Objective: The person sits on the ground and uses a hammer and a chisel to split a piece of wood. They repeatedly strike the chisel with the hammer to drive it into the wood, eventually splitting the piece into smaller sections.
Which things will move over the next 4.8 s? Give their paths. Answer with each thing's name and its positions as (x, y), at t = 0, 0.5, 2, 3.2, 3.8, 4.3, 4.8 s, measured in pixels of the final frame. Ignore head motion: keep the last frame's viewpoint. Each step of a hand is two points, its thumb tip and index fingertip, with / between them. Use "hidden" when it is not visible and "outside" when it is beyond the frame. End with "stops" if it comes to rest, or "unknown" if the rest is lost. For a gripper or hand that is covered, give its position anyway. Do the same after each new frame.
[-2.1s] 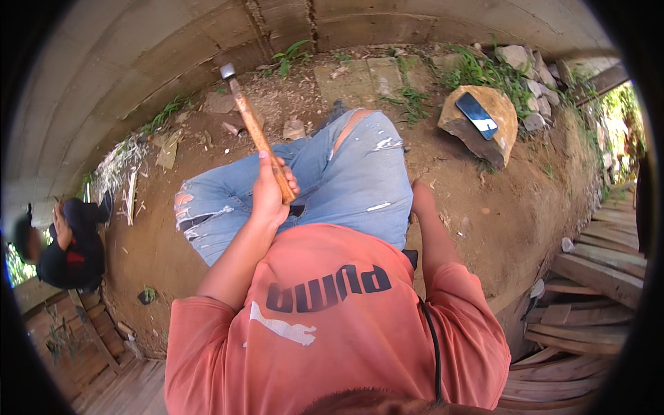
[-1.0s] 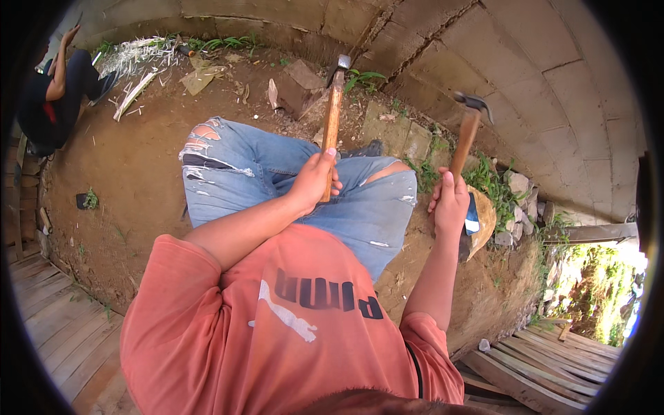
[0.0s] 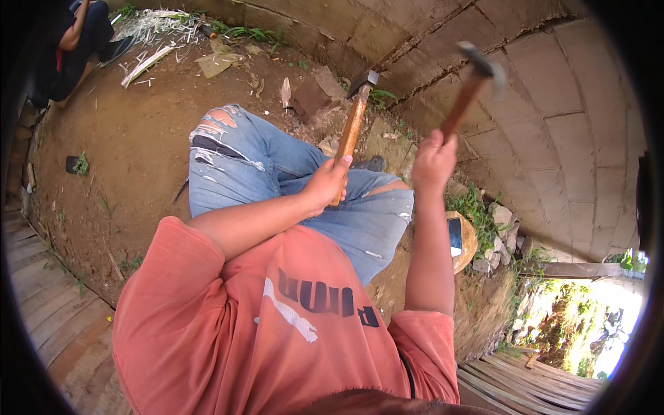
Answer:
hatchet with orange wooden handle: (353, 129) (352, 127) (310, 113) (298, 109) (320, 77) (320, 89) (332, 109)
claw hammer with brown handle: (461, 107) (428, 105) hidden hidden (408, 225) stops
splintered block of wood: (322, 100) (322, 100) (348, 81) (338, 86) (328, 84) stops
left hand: (346, 155)/(346, 172) (346, 155)/(347, 172) (305, 151)/(302, 143) (300, 143)/(297, 139) (307, 125)/(310, 114) (305, 133)/(302, 126) (326, 147)/(316, 143)
right hand: (433, 129)/(429, 135) (415, 130)/(418, 142) (395, 241)/(401, 243) (330, 85)/(352, 80) (333, 90)/(341, 82) (330, 95)/(342, 86) (331, 98)/(337, 88)

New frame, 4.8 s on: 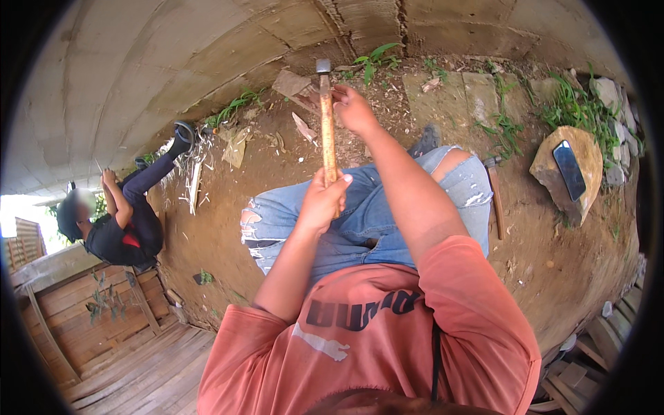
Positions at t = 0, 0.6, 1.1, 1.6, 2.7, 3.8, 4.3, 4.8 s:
hatchet with orange wooden handle: (328, 133) (352, 122) (362, 105) (360, 102) (361, 141) (352, 94) (355, 107) (345, 102)
left hand: (350, 177)/(340, 177) (372, 177)/(366, 167) (284, 106)/(286, 80) (284, 108)/(289, 80) (283, 114)/(286, 80) (311, 95)/(297, 74) (298, 101)/(292, 83) (301, 99)/(292, 81)
right hand: (335, 105)/(336, 87) (347, 144)/(351, 114) (354, 118)/(353, 104) (351, 112)/(348, 105) (350, 134)/(351, 134) (346, 104)/(343, 95) (346, 109)/(342, 107) (340, 111)/(335, 110)

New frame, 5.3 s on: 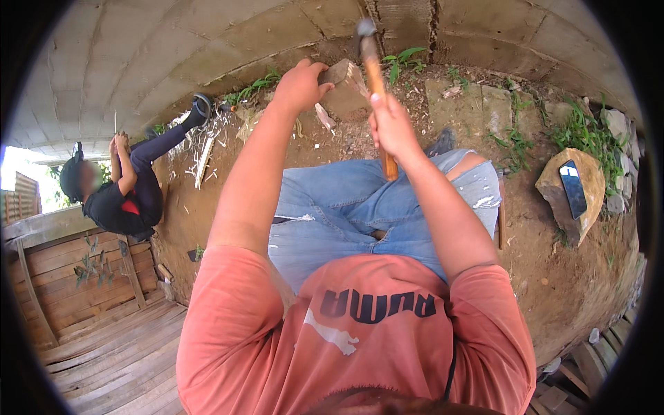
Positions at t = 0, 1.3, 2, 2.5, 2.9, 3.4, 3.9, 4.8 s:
hatchet with orange wooden handle: (379, 96) (392, 79) (380, 103) (378, 96) (375, 101) (389, 79) (391, 76) (372, 108)
right hand: (373, 95)/(366, 97) (383, 86)/(375, 103) (379, 95)/(371, 116) (378, 89)/(368, 111) (376, 89)/(368, 111) (390, 81)/(375, 103) (387, 80)/(377, 102) (369, 97)/(368, 120)

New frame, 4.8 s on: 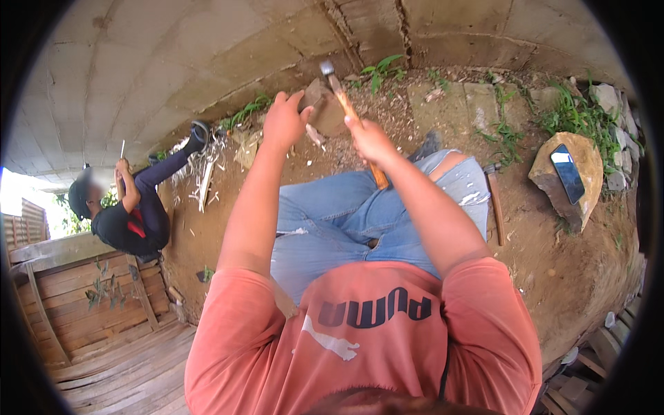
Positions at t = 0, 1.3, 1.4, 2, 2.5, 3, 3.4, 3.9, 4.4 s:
hatchet with orange wooden handle: (353, 121) (355, 123) (354, 104) (355, 120) (350, 128) (358, 97) (359, 97) (362, 97) (352, 125)
left hand: (311, 111)/(302, 94) (308, 110)/(298, 95) (309, 108)/(299, 92) (303, 114)/(299, 92) stops
right hand: (348, 112)/(351, 134) (348, 113)/(350, 133) (353, 96)/(349, 118) (351, 108)/(349, 130) (346, 119)/(346, 141) (356, 97)/(348, 119) (356, 97)/(348, 118) (360, 98)/(353, 119) (346, 117)/(347, 139)

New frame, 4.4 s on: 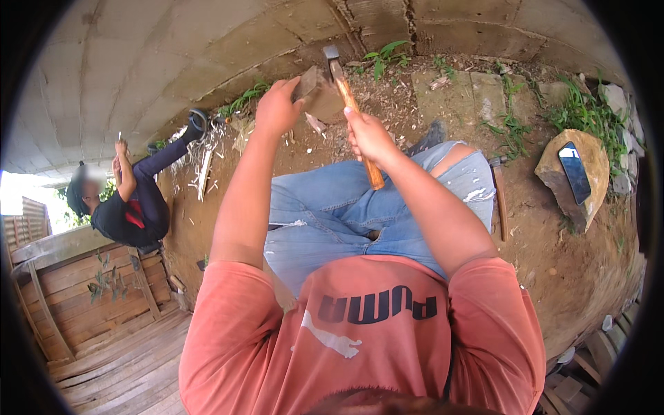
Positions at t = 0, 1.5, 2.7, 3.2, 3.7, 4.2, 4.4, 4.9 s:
hatchet with orange wooden handle: (353, 112) (361, 97) (358, 81) (365, 91) (357, 109) (353, 101) (359, 111) (362, 122)
right hand: (347, 104)/(348, 126) (363, 92)/(357, 117) (354, 85)/(348, 109) (362, 91)/(358, 115) (354, 99)/(353, 125) (353, 86)/(350, 112) (355, 102)/(356, 127) (356, 107)/(358, 132)

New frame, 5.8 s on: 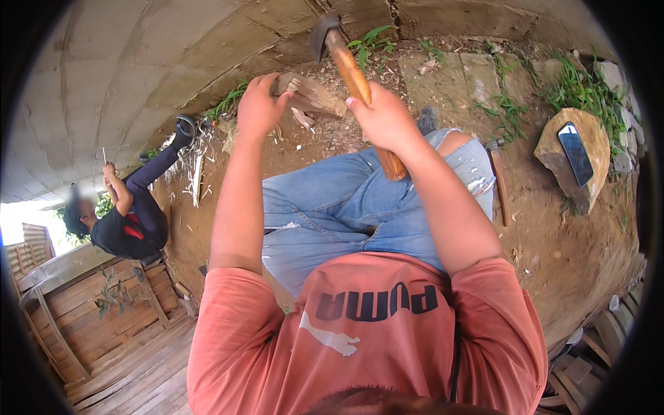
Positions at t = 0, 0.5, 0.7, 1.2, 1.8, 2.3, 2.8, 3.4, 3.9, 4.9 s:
hatchet with orange wooden handle: (360, 91) (351, 114) (354, 94) (344, 87) (353, 118) (343, 107) (344, 84) (340, 96) (348, 85) (342, 96)
right hand: (351, 100)/(360, 99) (343, 115)/(354, 112) (344, 101)/(355, 99) (336, 104)/(347, 102) (347, 120)/(357, 116) (338, 113)/(349, 109) stops

